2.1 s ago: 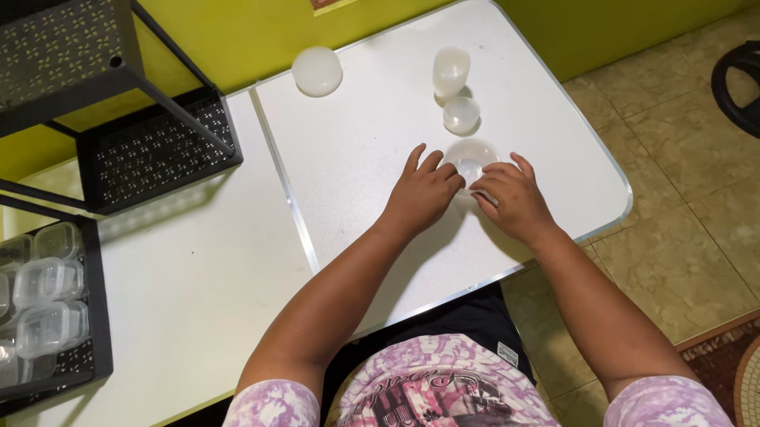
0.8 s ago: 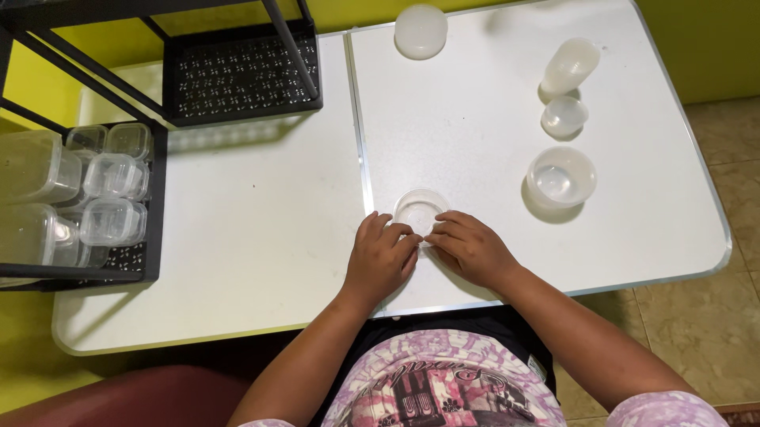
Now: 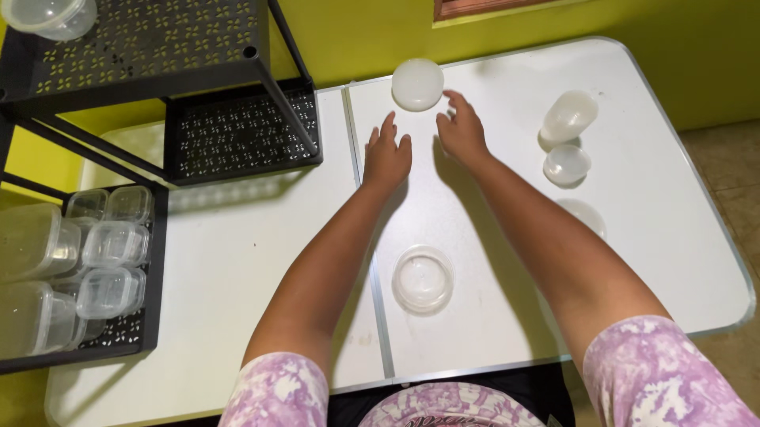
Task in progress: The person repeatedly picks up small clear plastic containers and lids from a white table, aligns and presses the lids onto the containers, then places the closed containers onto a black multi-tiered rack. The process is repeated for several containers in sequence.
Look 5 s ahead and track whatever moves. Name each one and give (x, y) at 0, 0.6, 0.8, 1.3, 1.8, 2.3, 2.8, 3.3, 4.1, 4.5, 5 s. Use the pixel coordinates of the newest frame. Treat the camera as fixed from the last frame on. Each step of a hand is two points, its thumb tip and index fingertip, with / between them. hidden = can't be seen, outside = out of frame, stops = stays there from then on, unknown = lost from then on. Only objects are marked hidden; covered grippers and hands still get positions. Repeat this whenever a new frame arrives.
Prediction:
round clear plastic container: (423, 280) (423, 280) (423, 280) (423, 280) (423, 280) (423, 280) (423, 280) (423, 280) (423, 280) (423, 280) (419, 265)
stack of round translucent lids: (418, 84) (423, 92) (432, 104) (520, 175) (585, 284) (588, 279) (592, 278) (577, 285) stops
round clear plastic lid: hidden hidden hidden hidden hidden hidden hidden (570, 291) (429, 272) (421, 257) (421, 257)
left hand: (406, 138)/(391, 114) (410, 118)/(394, 91) (414, 130)/(403, 105) (474, 235)/(472, 191) (538, 321)/(543, 286) (555, 303)/(552, 264) (559, 306)/(556, 265) (538, 286)/(535, 268) (397, 290)/(400, 275) (390, 275)/(386, 262) (391, 270)/(388, 261)
right hand: (440, 116)/(447, 92) (444, 102)/(451, 84) (452, 97)/(458, 90) (548, 199)/(564, 178) (608, 300)/(616, 282) (618, 295)/(630, 271) (617, 298)/(639, 268) (610, 293)/(613, 274) (469, 283)/(461, 266) (455, 258)/(452, 244) (451, 256)/(448, 245)

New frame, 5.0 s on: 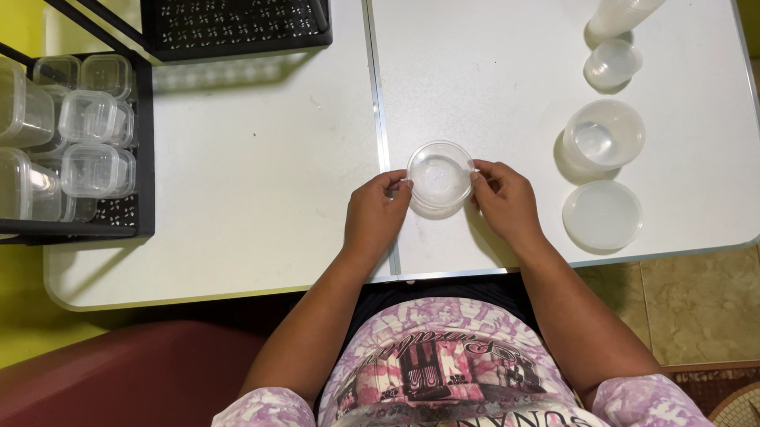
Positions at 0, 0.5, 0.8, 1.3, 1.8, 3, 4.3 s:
round clear plastic container: (439, 181) (443, 184) (446, 190) (442, 202) (445, 204) (435, 203) (443, 214)
round clear plastic lid: (441, 174) (444, 177) (447, 183) (442, 196) (447, 199) (434, 197) (443, 210)
left hand: (410, 184)/(405, 176) (413, 178)/(411, 164) (417, 188)/(417, 167) (411, 183)/(422, 170) (412, 189)/(424, 179) (403, 186)/(413, 173) (418, 192)/(427, 185)
right hand: (473, 175)/(470, 165) (480, 163)/(468, 156) (484, 167)/(471, 157) (477, 168)/(458, 163) (482, 171)/(459, 170) (472, 172)/(446, 168) (469, 180)/(454, 179)

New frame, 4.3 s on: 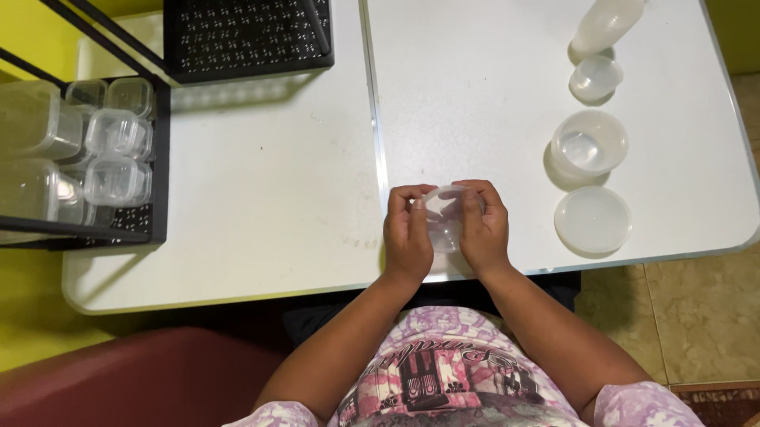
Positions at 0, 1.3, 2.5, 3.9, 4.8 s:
round clear plastic container: (444, 221) (437, 205) (438, 212) (368, 198) outside
round clear plastic lid: (444, 216) (437, 200) (437, 207) (367, 193) outside
left hand: (419, 198)/(428, 192) (401, 192)/(414, 179) (421, 193)/(423, 184) (332, 190)/(342, 184) outside
right hand: (469, 187)/(454, 186) (476, 184)/(458, 175) (458, 176)/(448, 174) (396, 175)/(386, 158) outside

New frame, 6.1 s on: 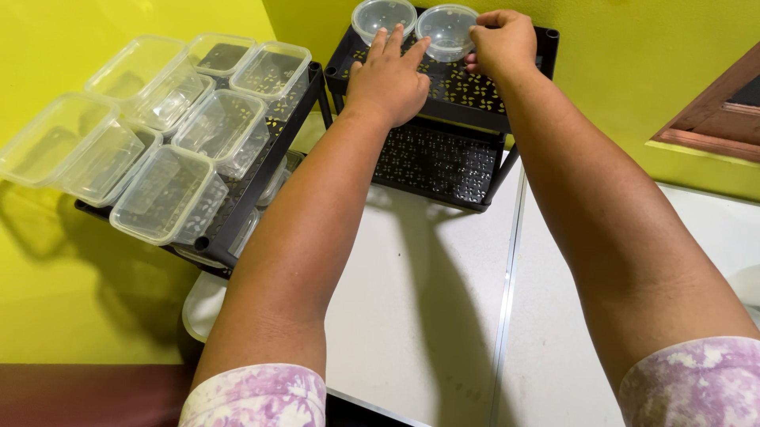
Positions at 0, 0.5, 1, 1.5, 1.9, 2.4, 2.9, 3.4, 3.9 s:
left hand: (418, 78)/(424, 36) (423, 61)/(423, 21) (516, 261)/(507, 222) (569, 335)/(560, 298) (570, 334)/(563, 298) (584, 339)/(578, 309) (670, 386)/(678, 372) (733, 390)/(744, 388) (740, 393)/(746, 393)
right hand: (474, 30)/(477, 21) (490, 14)/(497, 11) (600, 239)/(587, 227) (617, 339)/(604, 318) (617, 338)/(606, 319) (612, 341)/(608, 321) (724, 400)/(729, 384) outside outside

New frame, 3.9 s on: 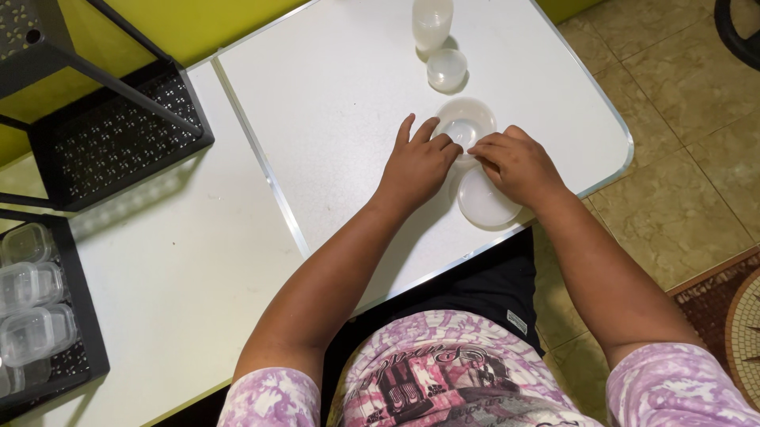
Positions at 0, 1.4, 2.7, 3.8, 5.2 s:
round clear plastic container: (464, 127) (345, 214) (339, 211) stops
round clear plastic lid: hidden hidden (490, 187) (493, 183) (361, 219)
left hand: (446, 157)/(454, 152) (335, 252)/(333, 242) (464, 228)/(451, 186) (483, 222)/(472, 189) (332, 243)/(320, 232)
right hand: (481, 163)/(472, 152) (362, 240)/(354, 231) (508, 182)/(511, 158) (521, 183)/(513, 169) (391, 213)/(390, 187)

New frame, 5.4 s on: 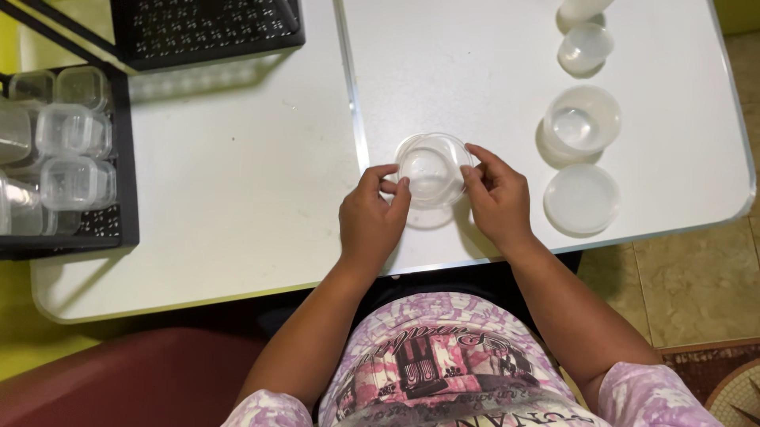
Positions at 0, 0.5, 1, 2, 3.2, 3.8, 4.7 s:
round clear plastic container: (426, 170) (426, 176) (437, 189) (436, 199) (432, 206) stops
round clear plastic lid: (436, 171) (426, 168) (438, 182) (436, 192) (431, 200) stops
left hand: (406, 184)/(395, 173) (401, 177)/(389, 168) (408, 181)/(407, 172) (402, 176)/(417, 163) (419, 175)/(419, 174) (424, 181)/(427, 168) (416, 181)/(426, 174)
right hand: (463, 170)/(466, 149) (455, 161)/(454, 145) (463, 151)/(452, 151) (468, 156)/(449, 159) (454, 166)/(443, 166) (451, 165)/(444, 175) (448, 171)/(434, 177)

